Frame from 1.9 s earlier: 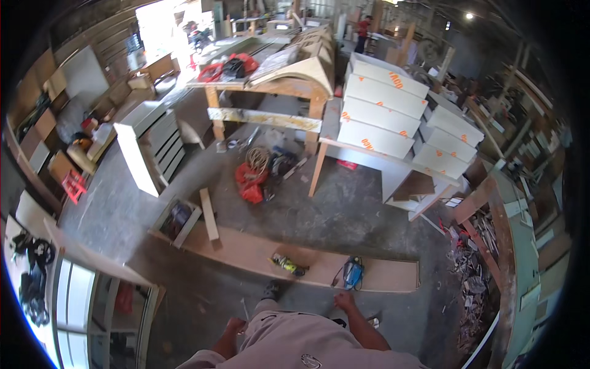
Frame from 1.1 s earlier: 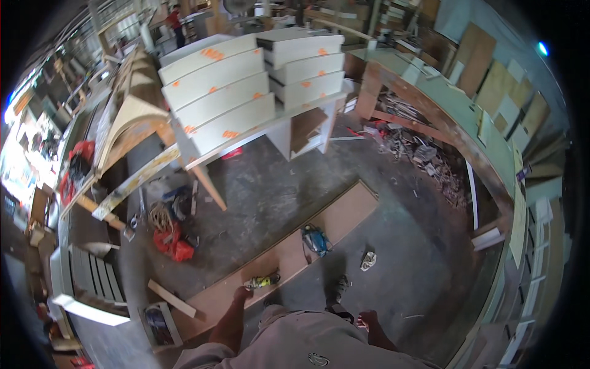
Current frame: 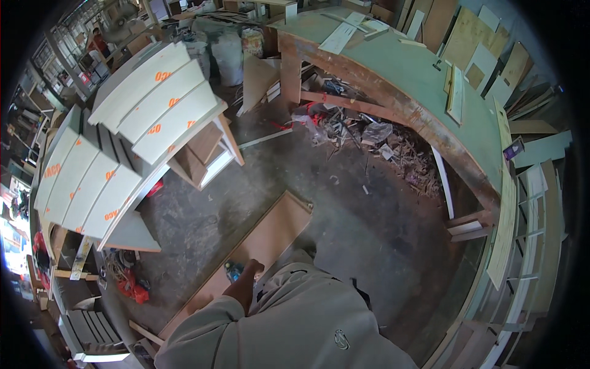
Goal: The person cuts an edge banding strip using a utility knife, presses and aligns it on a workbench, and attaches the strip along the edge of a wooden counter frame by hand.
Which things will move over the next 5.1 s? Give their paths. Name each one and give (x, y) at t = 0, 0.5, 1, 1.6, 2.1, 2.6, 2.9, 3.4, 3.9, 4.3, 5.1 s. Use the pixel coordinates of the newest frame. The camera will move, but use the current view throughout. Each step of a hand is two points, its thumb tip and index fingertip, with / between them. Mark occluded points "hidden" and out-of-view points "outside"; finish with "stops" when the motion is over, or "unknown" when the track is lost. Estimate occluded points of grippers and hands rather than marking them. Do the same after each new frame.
left hand: (257, 275)/(257, 274) (284, 208)/(282, 211) (291, 211)/(291, 213) (269, 175)/(270, 178) (262, 146)/(261, 152) (330, 172)/(332, 174) (282, 207)/(279, 211) (229, 252)/(233, 252) (228, 257)/(231, 256) (184, 321)/(185, 322) (142, 318)/(147, 318)
right hand: (354, 302)/(358, 304) (372, 242)/(374, 243) (377, 165)/(377, 169) (345, 136)/(347, 139) (300, 99)/(299, 99) (256, 118)/(258, 119) (228, 148)/(230, 148) (179, 205)/(183, 203) (136, 268)/(138, 266) (122, 261)/(125, 257) (121, 254)/(122, 252)

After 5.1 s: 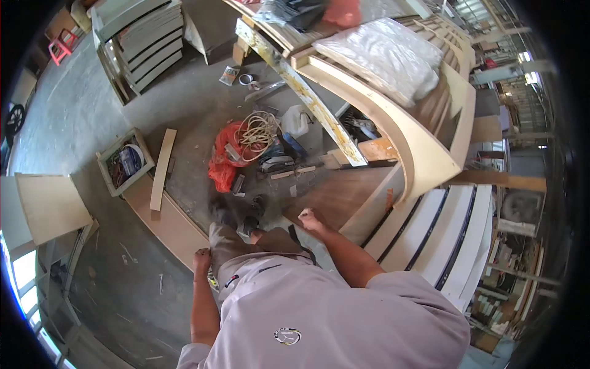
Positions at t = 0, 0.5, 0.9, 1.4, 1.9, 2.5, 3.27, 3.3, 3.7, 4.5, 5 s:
brown edge banding strip coil: hidden hidden hidden hidden hidden (356, 135) (356, 135) (356, 135) (356, 135) (355, 133) (336, 132)
left hand: (207, 248)/(207, 248) (210, 193)/(209, 193) (226, 170)/(224, 168) (267, 108)/(267, 103) (314, 97)/(314, 90) (318, 94)/(313, 91) (317, 93)/(313, 90) (317, 93)/(313, 90) (316, 93)/(312, 89) (316, 93)/(312, 89) (318, 92)/(317, 86)
right hand: (300, 217)/(301, 217) (310, 191)/(310, 193) (321, 172)/(321, 172) (323, 156)/(328, 152) (331, 142)/(337, 139) (343, 129)/(349, 131) (333, 116)/(338, 119) (333, 115)/(340, 118) (341, 118)/(343, 122) (343, 138)/(348, 140) (332, 125)/(338, 122)

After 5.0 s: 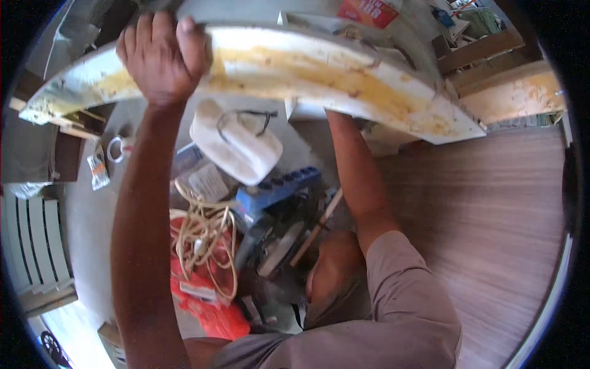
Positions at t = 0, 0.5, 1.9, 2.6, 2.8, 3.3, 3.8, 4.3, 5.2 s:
brown edge banding strip coil: (371, 98) (303, 203) (305, 201) (304, 175) (303, 191) (297, 205) (240, 357) outside outside
left hand: (192, 23)/(176, 16) (195, 128)/(171, 107) (218, 262)/(214, 251) (214, 262)/(209, 251) (215, 263)/(210, 252) (217, 263)/(211, 253) (219, 270)/(223, 258) (246, 294)/(247, 269) (153, 316)/(155, 317)
right hand: (311, 77)/(317, 62) (287, 151)/(291, 145) (344, 138)/(353, 133) (355, 141)/(351, 140) (347, 145)/(346, 143) (328, 145)/(343, 142) (337, 189)/(338, 180) (265, 304)/(261, 285) (225, 249)/(240, 245)

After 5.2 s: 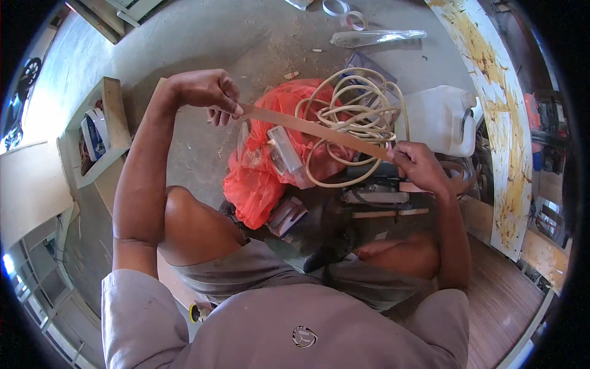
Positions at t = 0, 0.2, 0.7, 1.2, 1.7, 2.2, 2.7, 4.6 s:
brown edge banding strip coil: (360, 146) (361, 141) (361, 143) (368, 181) (474, 210) (486, 302) outside hidden
left hand: (239, 113)/(230, 118) (236, 111)/(228, 114) (234, 114)/(227, 116) (292, 189)/(295, 191) (365, 338)/(364, 334) outside outside outside
right hand: (391, 154)/(398, 164) (395, 153)/(399, 162) (404, 161)/(404, 165) (396, 184)/(402, 190) (429, 242)/(430, 242) outside outside (115, 353)/(116, 350)

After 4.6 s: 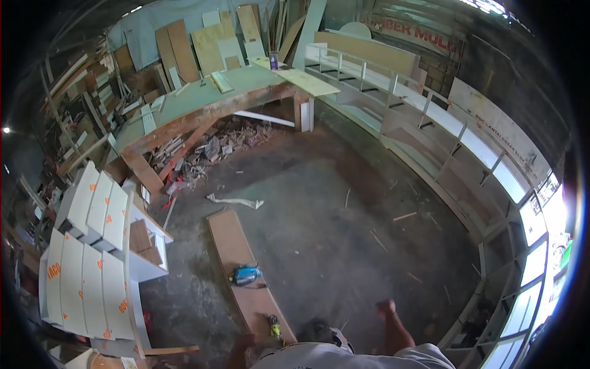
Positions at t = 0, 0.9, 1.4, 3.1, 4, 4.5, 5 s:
orange utility knife: hidden hidden hidden (403, 113) (388, 138) (349, 160) (339, 259)
left hand: (257, 332)/(259, 333) (293, 228)/(292, 230) (321, 180)/(322, 182) (402, 50)/(398, 49) (446, 83)/(434, 76) (412, 199)/(413, 211) (419, 234)/(418, 232)
right hand: (378, 314)/(379, 312) (382, 285)/(384, 284) (393, 231)/(392, 229) (401, 113)/(404, 110) (385, 138)/(385, 139) (351, 163)/(350, 163) (344, 254)/(342, 255)

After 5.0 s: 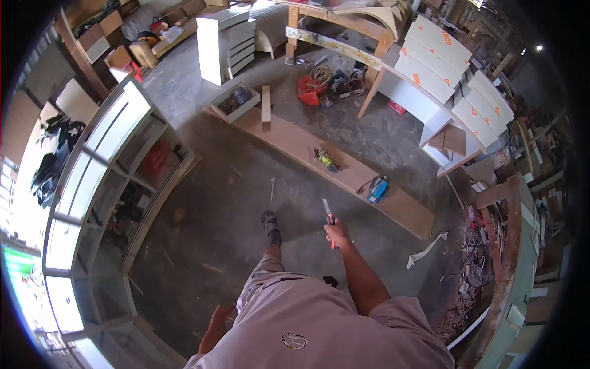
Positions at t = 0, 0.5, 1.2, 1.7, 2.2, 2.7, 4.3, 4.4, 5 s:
brown edge banding strip coil: (350, 86) (350, 86) (350, 86) (350, 86) (350, 86) (358, 85) (340, 83) (335, 92) (320, 122)
orange utility knife: (330, 220) (352, 229) (352, 116) (360, 89) (369, 78) (360, 82) (335, 86) (337, 91) (323, 116)
left hand: (233, 302)/(234, 306) (230, 164)/(227, 167) (255, 137)/(252, 143) (293, 95)/(289, 100) (320, 89)/(316, 96) (339, 102)/(334, 107) (326, 94)/(327, 97) (317, 107)/(317, 110) (306, 133)/(305, 136)
right hand: (327, 228)/(328, 227) (347, 223)/(347, 229) (346, 118)/(349, 123) (357, 91)/(359, 93) (367, 80)/(368, 81) (360, 84)/(361, 81) (333, 88)/(336, 89) (335, 94)/(338, 95) (321, 116)/(324, 118)

